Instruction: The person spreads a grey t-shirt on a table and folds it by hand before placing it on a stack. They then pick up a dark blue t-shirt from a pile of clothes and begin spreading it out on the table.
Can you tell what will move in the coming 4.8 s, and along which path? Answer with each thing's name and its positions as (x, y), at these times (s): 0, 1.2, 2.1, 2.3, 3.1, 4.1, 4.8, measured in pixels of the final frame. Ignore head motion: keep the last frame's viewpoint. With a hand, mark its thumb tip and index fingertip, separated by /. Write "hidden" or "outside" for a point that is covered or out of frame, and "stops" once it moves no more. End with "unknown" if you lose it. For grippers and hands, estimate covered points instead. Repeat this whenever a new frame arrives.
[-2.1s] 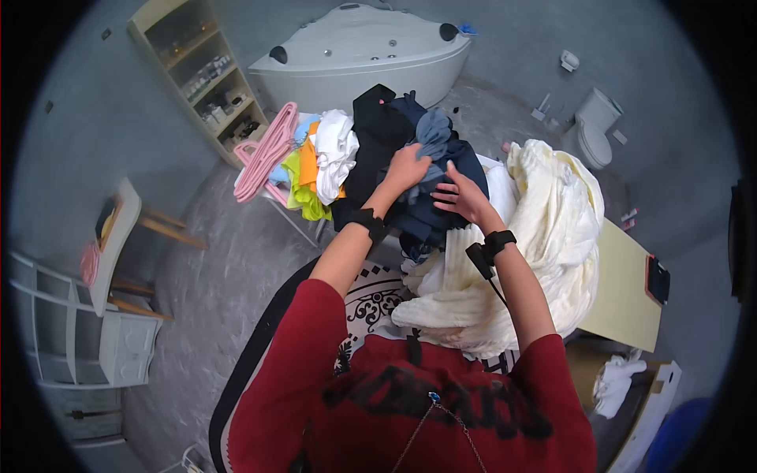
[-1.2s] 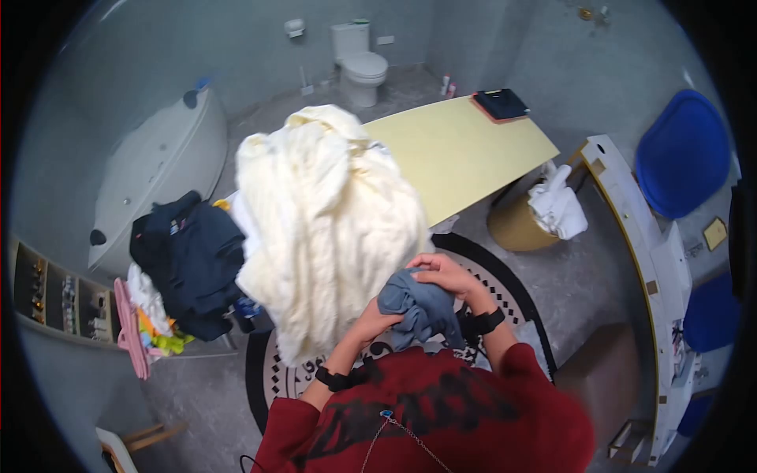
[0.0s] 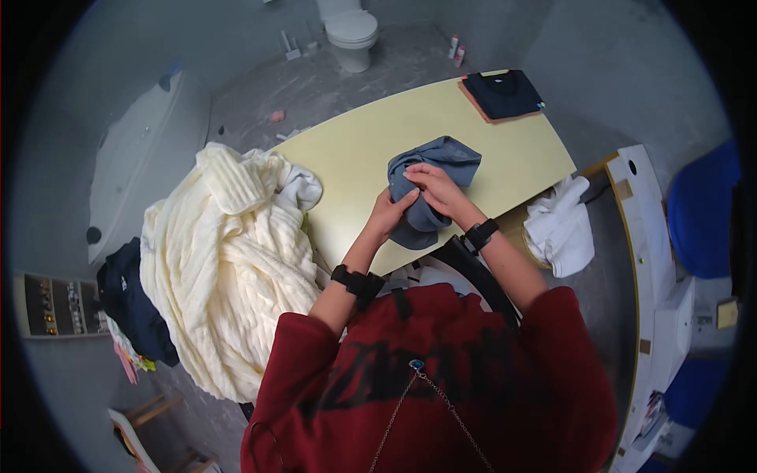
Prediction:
grey t-shirt: (428, 189) (419, 194) (416, 193) (424, 203) (419, 193) (406, 163) (405, 163)
left hand: (415, 192)/(412, 186) (405, 178)/(398, 169) (385, 186)/(372, 186) (425, 219)/(409, 202) (359, 194)/(351, 185) (330, 139)/(329, 146) (423, 187)/(422, 205)
right hand: (411, 172)/(408, 171) (406, 162)/(393, 151) (434, 159)/(423, 165) (427, 181)/(420, 179) (465, 153)/(469, 148) (447, 117)/(449, 117) (440, 192)/(441, 188)

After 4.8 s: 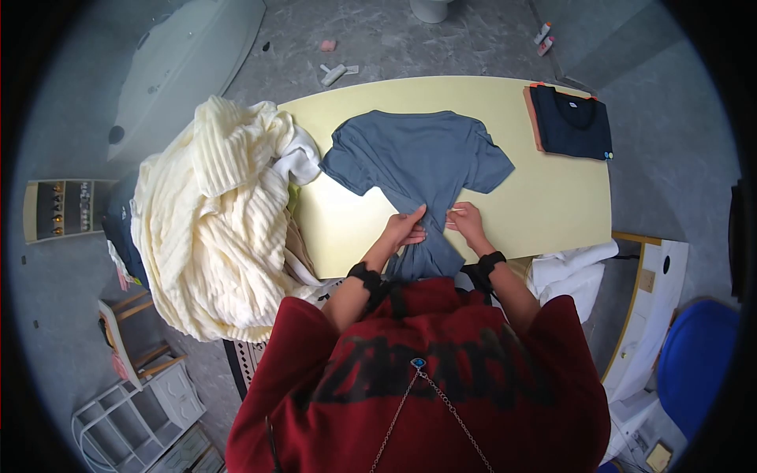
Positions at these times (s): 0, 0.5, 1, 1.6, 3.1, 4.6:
grey t-shirt: (420, 168) (424, 171) (427, 167) (424, 166) (429, 187) (432, 191)
left hand: (425, 208)/(420, 223) (365, 205)/(370, 209) (399, 208)/(399, 209) (400, 212)/(387, 207) (372, 232)/(352, 197) (347, 265)/(339, 240)
right hand: (447, 212)/(452, 206) (469, 196)/(477, 201) (448, 197)/(457, 201) (444, 221)/(453, 192) (476, 251)/(485, 220) (475, 240)/(485, 191)

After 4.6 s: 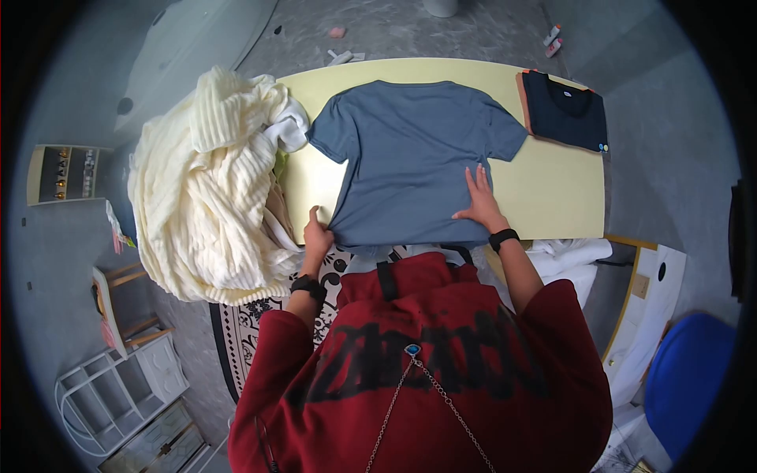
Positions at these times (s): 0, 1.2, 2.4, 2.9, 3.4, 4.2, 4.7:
grey t-shirt: (414, 163) (408, 143) (414, 150) stops
left hand: (326, 232)/(320, 206) (327, 144)/(324, 103) unknown
right hand: (456, 217)/(469, 168) (461, 142)/(471, 91) (503, 120)/(519, 110) (510, 116)/(511, 119) (510, 131)/(520, 138) (510, 125)/(511, 120) (511, 134)/(519, 133)

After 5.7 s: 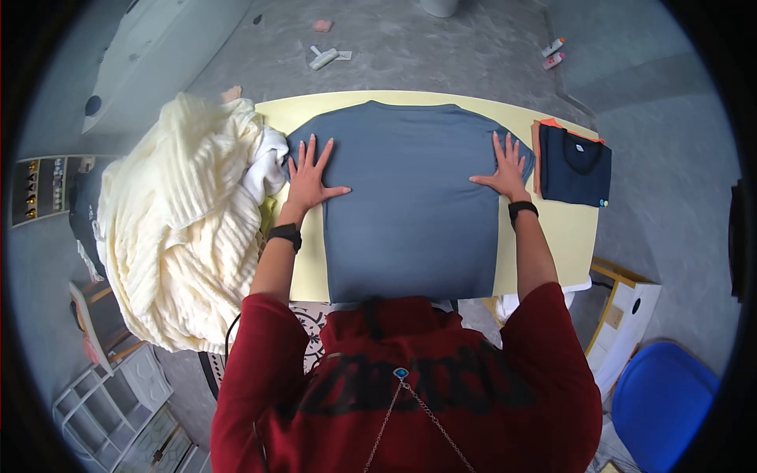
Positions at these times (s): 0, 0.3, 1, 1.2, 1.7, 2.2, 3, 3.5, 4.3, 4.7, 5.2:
grey t-shirt: (410, 199) (405, 199) (401, 200) (402, 202) (419, 205) (426, 198) (425, 193) (424, 194) (419, 197) (416, 202) (420, 214)
left hand: (345, 192)/(331, 141) (320, 181)/(295, 146) (297, 152)/(291, 145) (306, 153)/(298, 144) (385, 140)/(371, 108) (372, 124)/(378, 107) (363, 110)/(358, 108) (366, 114)/(356, 107) (391, 179)/(387, 148) (353, 275)/(345, 264) (363, 286)/(356, 287)

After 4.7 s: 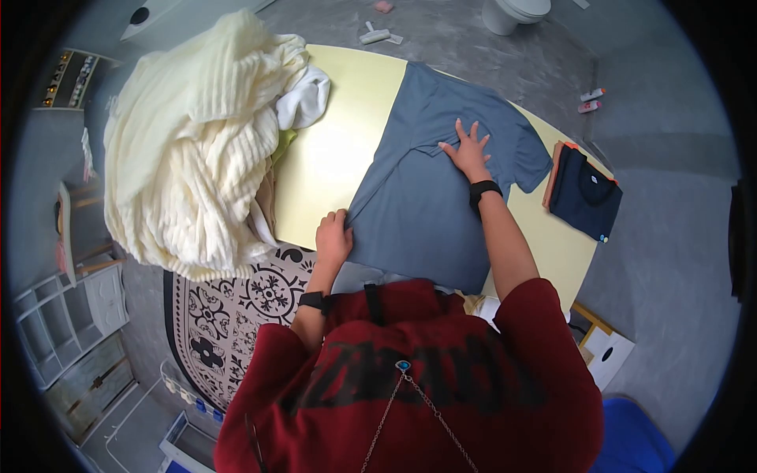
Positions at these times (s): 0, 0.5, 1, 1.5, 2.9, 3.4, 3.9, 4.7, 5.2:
grey t-shirt: (433, 175) (435, 185) (437, 187) (437, 186) (443, 181) (448, 174) stops
left hand: (350, 228)/(346, 215) (359, 239)/(351, 239) (380, 262)/(373, 253) (377, 285)/(373, 273) (393, 240)/(395, 226) (412, 140)/(413, 131) (428, 83)/(429, 76) (426, 112)/(432, 82) (436, 148)/(441, 108)

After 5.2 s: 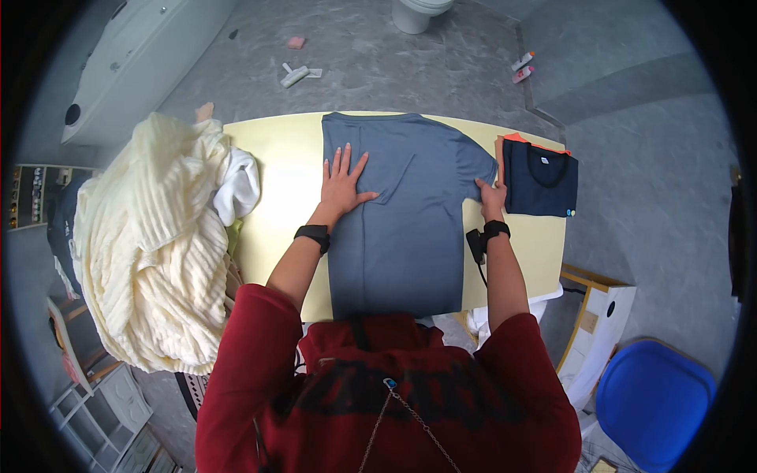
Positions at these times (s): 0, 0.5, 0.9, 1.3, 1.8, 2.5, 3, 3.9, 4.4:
grey t-shirt: (396, 213) (393, 213) (383, 211) (382, 212) (381, 210) (381, 213) (382, 214) (378, 209) (380, 221)
right hand: (477, 179)/(494, 180) (449, 149)/(456, 138) (374, 174)/(375, 157) (421, 143)/(421, 127) (429, 125)/(431, 119) (414, 157)/(426, 131) (410, 149)/(416, 128) (430, 288)/(439, 278) (409, 321)/(412, 297)

